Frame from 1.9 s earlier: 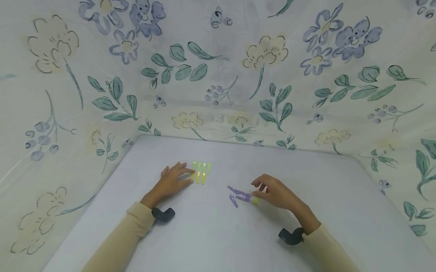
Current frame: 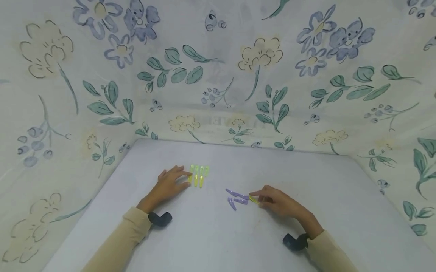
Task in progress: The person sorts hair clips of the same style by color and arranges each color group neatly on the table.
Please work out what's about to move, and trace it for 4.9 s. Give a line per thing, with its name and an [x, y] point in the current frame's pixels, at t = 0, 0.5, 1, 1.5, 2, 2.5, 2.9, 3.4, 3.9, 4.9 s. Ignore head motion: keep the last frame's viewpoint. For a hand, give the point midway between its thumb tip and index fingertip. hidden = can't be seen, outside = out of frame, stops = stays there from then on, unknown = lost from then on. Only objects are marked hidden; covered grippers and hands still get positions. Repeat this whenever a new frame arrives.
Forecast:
yellow hair clip: [253, 199] [253, 200] [253, 200] [256, 197] [257, 193] [244, 186] [226, 182] [214, 179] [207, 178] [206, 180]
right hand: [252, 200] [249, 201] [249, 202] [251, 200] [253, 196] [239, 189] [221, 184] [208, 181] [202, 179] [200, 183]

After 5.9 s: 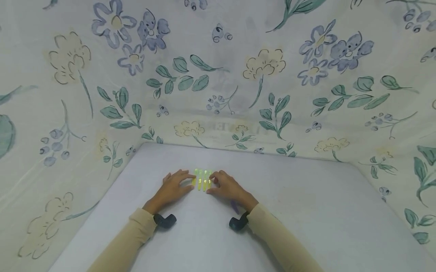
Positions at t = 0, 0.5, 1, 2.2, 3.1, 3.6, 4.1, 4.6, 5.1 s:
purple hair clip: [234, 206] [234, 206] [234, 206] [235, 205] [235, 205] [236, 207] [234, 206] [232, 209] [226, 207]
left hand: [189, 182] [189, 182] [190, 181] [233, 206] [234, 206] [235, 207] [232, 207] [231, 210] [224, 207]
right hand: [204, 186] [209, 180] [222, 182] [242, 205] stops

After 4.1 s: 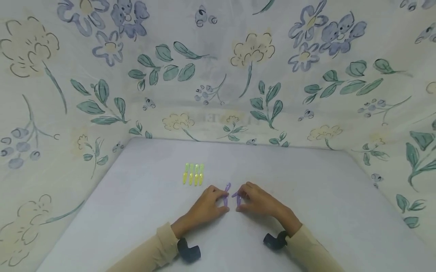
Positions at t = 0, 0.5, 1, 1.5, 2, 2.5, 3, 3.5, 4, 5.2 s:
purple hair clip: [225, 201] [223, 204] [217, 202] [189, 194] [180, 191] stops
purple hair clip: [238, 201] [241, 201] [240, 202] [237, 200] [222, 194] [204, 194] [192, 191] [189, 191] stops
left hand: [224, 202] [222, 205] [215, 203] [187, 193] [176, 189] stops
right hand: [233, 203] [235, 202] [235, 203] [232, 202] [216, 195] [198, 196] [185, 192] stops

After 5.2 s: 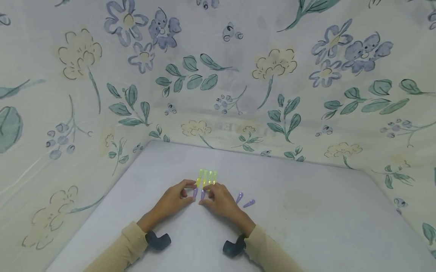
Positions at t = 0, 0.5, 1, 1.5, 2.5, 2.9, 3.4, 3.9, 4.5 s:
right hand: [197, 196] [198, 195] [205, 188] [231, 188] [234, 200] [233, 201] [233, 202] [233, 201] [233, 197]

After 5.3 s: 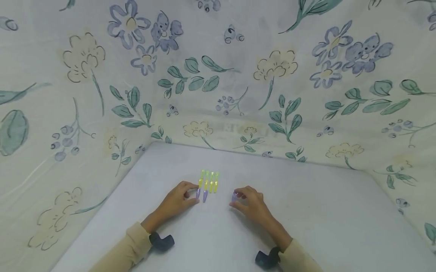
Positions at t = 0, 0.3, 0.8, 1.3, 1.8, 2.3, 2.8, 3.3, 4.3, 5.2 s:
purple hair clip: [234, 197] [228, 196] [214, 193] [212, 195] stops
right hand: [228, 198] [221, 197] [207, 195] [206, 196] [205, 197] [204, 198] [205, 197] [206, 195] [252, 205] [246, 205]

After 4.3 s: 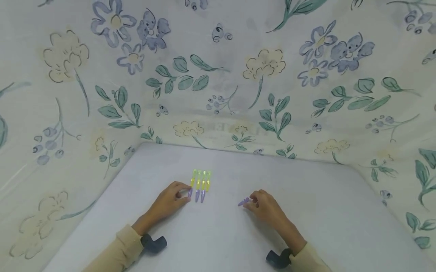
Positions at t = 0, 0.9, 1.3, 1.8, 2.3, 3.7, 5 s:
purple hair clip: [244, 202] [243, 201] [243, 202] [242, 203] [242, 200] [217, 190] [208, 195]
right hand: [244, 203] [238, 203] [238, 204] [238, 204] [237, 202] [211, 191] [203, 197]

